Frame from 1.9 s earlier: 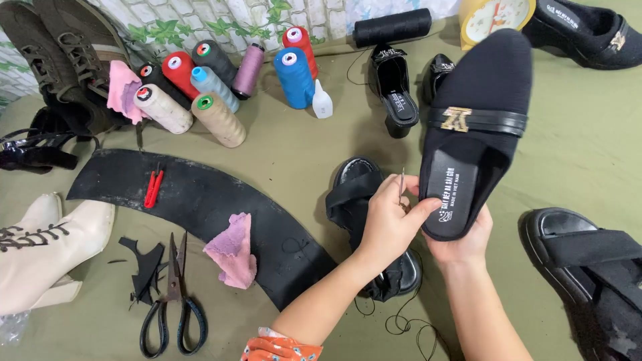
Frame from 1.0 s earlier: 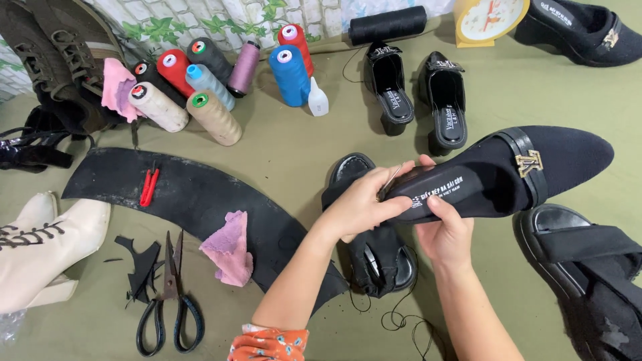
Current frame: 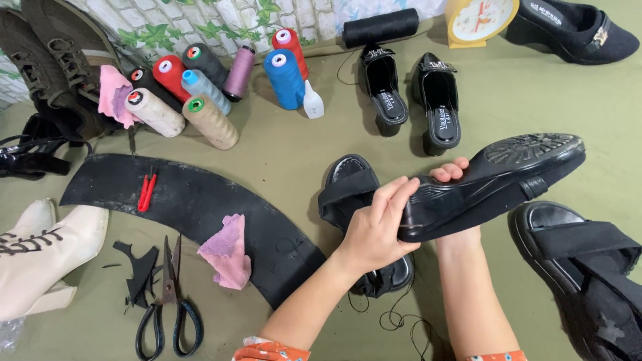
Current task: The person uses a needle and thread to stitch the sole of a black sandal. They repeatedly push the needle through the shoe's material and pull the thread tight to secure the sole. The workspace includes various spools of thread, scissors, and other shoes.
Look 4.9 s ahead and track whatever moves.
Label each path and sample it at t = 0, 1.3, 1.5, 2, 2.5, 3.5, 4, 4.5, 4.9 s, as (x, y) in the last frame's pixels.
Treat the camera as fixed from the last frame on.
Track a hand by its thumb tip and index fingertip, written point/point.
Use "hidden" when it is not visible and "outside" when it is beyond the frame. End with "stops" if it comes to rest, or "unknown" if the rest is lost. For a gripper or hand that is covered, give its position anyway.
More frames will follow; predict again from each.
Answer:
black wedge mule with gold buckle: (494, 187) (514, 184) (516, 184) (532, 178) (536, 189) (539, 190) (482, 173) (528, 171) (531, 180)
wooden-handled stitching awl: hidden (411, 235) (412, 231) (393, 233) (416, 192) (435, 210) (420, 180) (426, 214) (465, 209)
left hand: (416, 230)/(418, 180) (427, 240)/(425, 198) (428, 239)/(425, 193) (421, 213)/(406, 184) (436, 220)/(424, 162) (453, 231)/(448, 194) (454, 199)/(433, 141) (436, 230)/(421, 177) (471, 226)/(452, 221)
right hand: (489, 171)/(469, 162) (488, 165)/(478, 175) (490, 167)/(479, 173) (507, 163)/(492, 169) (506, 176)/(486, 177) (501, 186)/(482, 194) (502, 181)/(484, 188) (479, 181)/(466, 185) (492, 187)/(480, 191)

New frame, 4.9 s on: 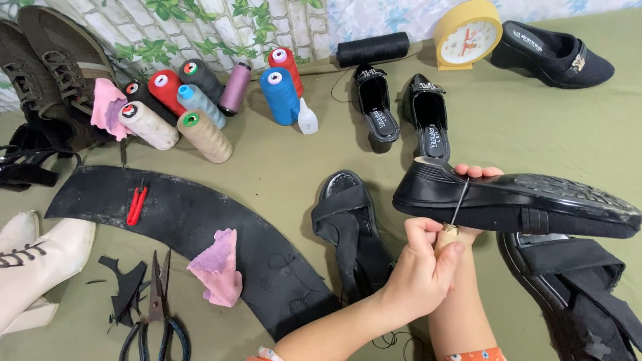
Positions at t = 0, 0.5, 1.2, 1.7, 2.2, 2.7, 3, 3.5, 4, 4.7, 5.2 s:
black wedge mule with gold buckle: (514, 199) (519, 195) (502, 197) (502, 161) (510, 149) (513, 149) (521, 151) (528, 174) (538, 187) (561, 176) (502, 172)
wooden-handled stitching awl: (450, 228) (424, 222) (399, 216) (417, 247) (438, 213) (440, 216) (439, 224) (430, 245) (428, 256) (450, 357) (442, 359)
left hand: (456, 245)/(439, 240) (431, 239)/(416, 217) (421, 228)/(411, 204) (416, 259)/(416, 248) (439, 222)/(433, 226) (441, 224)/(435, 219) (440, 234)/(431, 237) (428, 254)/(424, 258) (436, 265)/(428, 265) outside unknown
right hand: (478, 205)/(466, 208) (480, 207)/(469, 210) (478, 201)/(468, 203) (487, 210)/(478, 211) (491, 209)/(483, 209) (498, 211)/(490, 211) (500, 211)/(492, 211) (529, 185)/(520, 183) (539, 179)/(534, 175) (539, 176)/(509, 179) (487, 161)/(461, 178)

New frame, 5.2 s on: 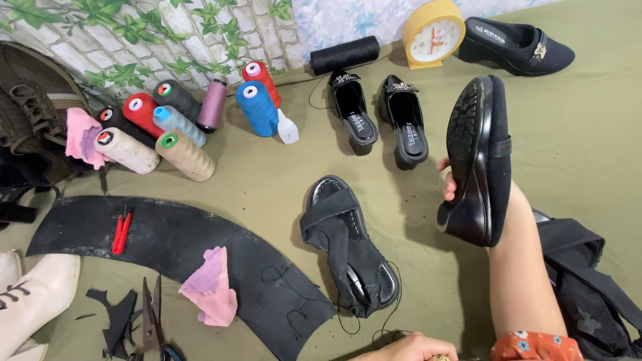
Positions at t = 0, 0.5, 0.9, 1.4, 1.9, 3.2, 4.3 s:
black wedge mule with gold buckle: (478, 160) (465, 168) (474, 167) (482, 172) (493, 172) (421, 225) (431, 198)
wooden-handled stitching awl: (440, 349) (436, 352) (435, 351) (433, 344) (433, 344) (370, 203) (340, 190)
right hand: (463, 151)/(441, 169) (459, 156)/(438, 175) (465, 160)/(444, 181) (485, 164)/(447, 190) (492, 171)/(448, 191) (415, 188)/(410, 185) (440, 186)/(438, 153)

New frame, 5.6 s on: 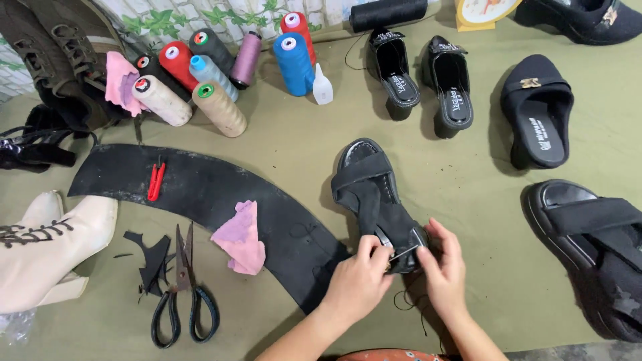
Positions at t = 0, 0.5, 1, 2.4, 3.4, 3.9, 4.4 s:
wooden-handled stitching awl: (389, 261) (396, 186) (377, 182) (426, 305) (423, 253) (440, 286) (364, 262)
length of black thread: (412, 303) (412, 303) (412, 303) (443, 306) (429, 303) stops
left hand: (390, 275)/(387, 254) (402, 192)/(391, 190) (395, 195)/(385, 190) (439, 309)/(438, 305) (414, 257)/(426, 251) (427, 268)/(422, 276) (367, 243)/(369, 238)
right hand: (423, 249)/(432, 222) (406, 255)/(431, 220) (392, 228)/(411, 220) (443, 247)/(432, 249) (397, 200)/(384, 205) (412, 210)/(393, 205) (408, 207)/(388, 205)

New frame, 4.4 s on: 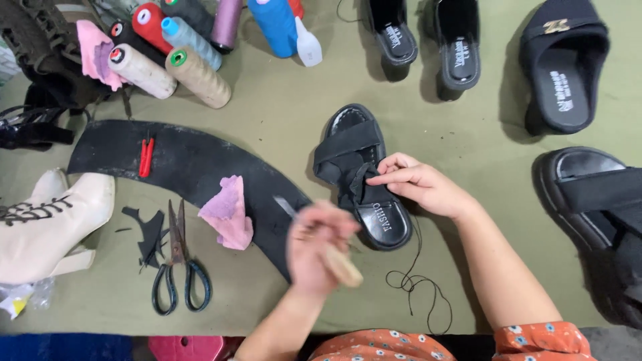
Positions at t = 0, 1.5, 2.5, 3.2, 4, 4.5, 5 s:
wooden-handled stitching awl: (326, 249) (363, 219) (373, 202) (374, 201) (373, 198) (321, 177) (361, 221)
black strappy sandal with stitched sole: (361, 176) (362, 169) (362, 164) (365, 161) (370, 159) (373, 158) (367, 169)
length of black thread: (415, 283) (415, 283) (415, 283) (417, 274) (424, 276) (453, 235) (473, 192)
left hand: (330, 228)/(333, 222) (366, 224)/(369, 211) (377, 208)/(373, 199) (389, 208)/(388, 209) (386, 199)/(384, 209) (335, 178)/(340, 172) (359, 229)/(366, 204)
right hand: (389, 184)/(368, 182) (397, 238)/(384, 183) (400, 231)/(385, 181) (418, 211)/(422, 216) (443, 184)/(446, 196) (483, 165)/(492, 160) (387, 225)/(413, 218)

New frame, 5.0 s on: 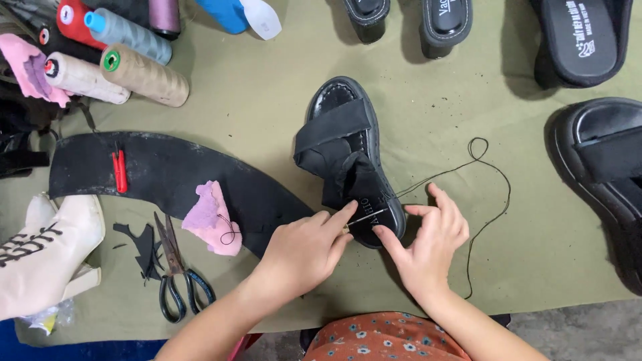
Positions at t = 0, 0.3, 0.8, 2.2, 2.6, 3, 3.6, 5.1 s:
wooden-handled stitching awl: (348, 226) (350, 220) (356, 216) (358, 217) (361, 215) (361, 215) (367, 208) (376, 206)
black strappy sandal with stitched sole: (349, 162) (347, 162) (347, 161) (349, 157) (350, 154) (348, 153) (349, 151) (355, 146)
left hand: (346, 236)/(352, 205) (341, 231)/(357, 203) (341, 229)/(360, 205) (352, 231)/(339, 224) (359, 229)/(346, 223) (361, 228)/(347, 228) (363, 222)/(352, 218) (377, 217)/(361, 214)

